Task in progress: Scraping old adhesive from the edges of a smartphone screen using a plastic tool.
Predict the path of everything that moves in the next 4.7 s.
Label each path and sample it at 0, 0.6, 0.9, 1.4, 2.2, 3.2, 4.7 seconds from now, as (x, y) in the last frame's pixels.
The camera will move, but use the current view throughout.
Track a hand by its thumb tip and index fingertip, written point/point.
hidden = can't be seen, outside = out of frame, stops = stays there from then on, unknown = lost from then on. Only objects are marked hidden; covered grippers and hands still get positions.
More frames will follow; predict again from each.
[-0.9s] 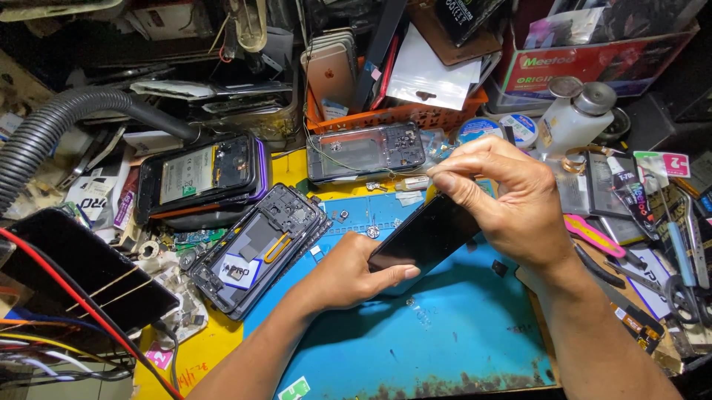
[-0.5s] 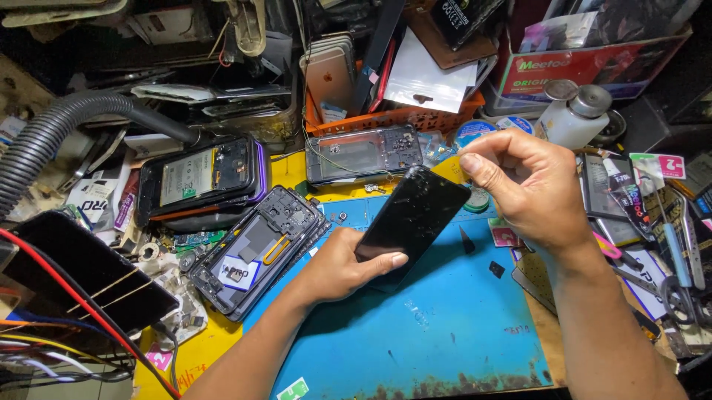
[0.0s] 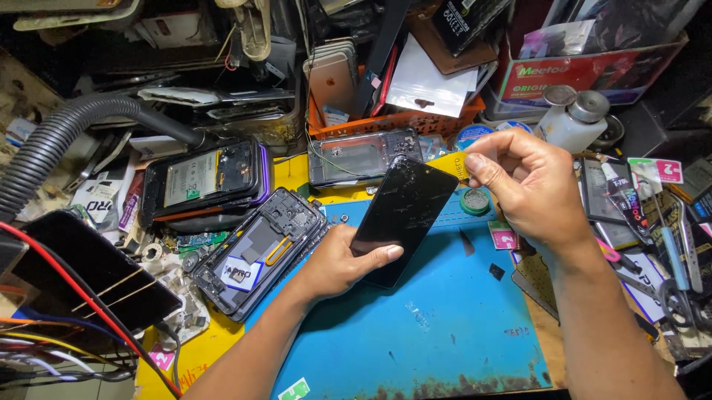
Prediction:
cracked black smartphone screen: (402, 217) (390, 208) (392, 210) (392, 209) (386, 215) stops
yellow plastic scraper card: (451, 166) (447, 165) (444, 183) (440, 197) (432, 201) (429, 193) (423, 202)
left hand: (399, 254)/(369, 264) (391, 242)/(379, 253) (390, 241)/(392, 249) (390, 239)/(390, 252) (389, 235)/(391, 238) (380, 228)/(383, 236) (386, 224)/(389, 235)
right hand: (468, 158)/(467, 156) (449, 178)/(452, 179) (441, 194)/(435, 195) (425, 208)/(421, 200) (426, 206)/(420, 216) (430, 196)/(426, 201) (421, 204)/(418, 212)

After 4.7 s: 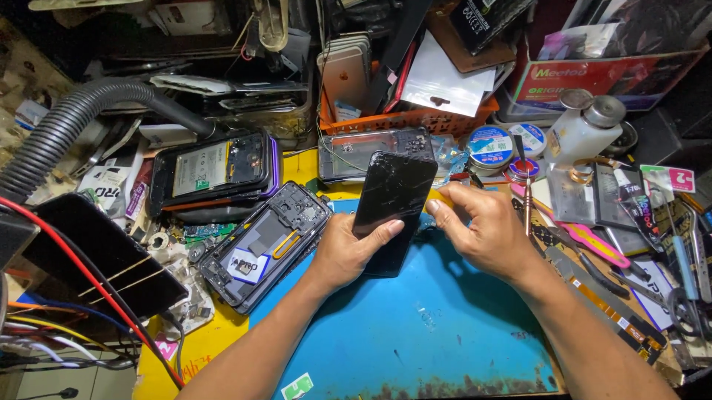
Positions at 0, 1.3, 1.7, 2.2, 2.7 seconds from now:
yellow plastic scraper card: (435, 200) (431, 222) (430, 229) (436, 203) (430, 227)
right hand: (433, 202)/(429, 210) (427, 226)/(426, 231) (420, 232)/(418, 238) (431, 207)/(429, 213) (421, 229)/(423, 237)

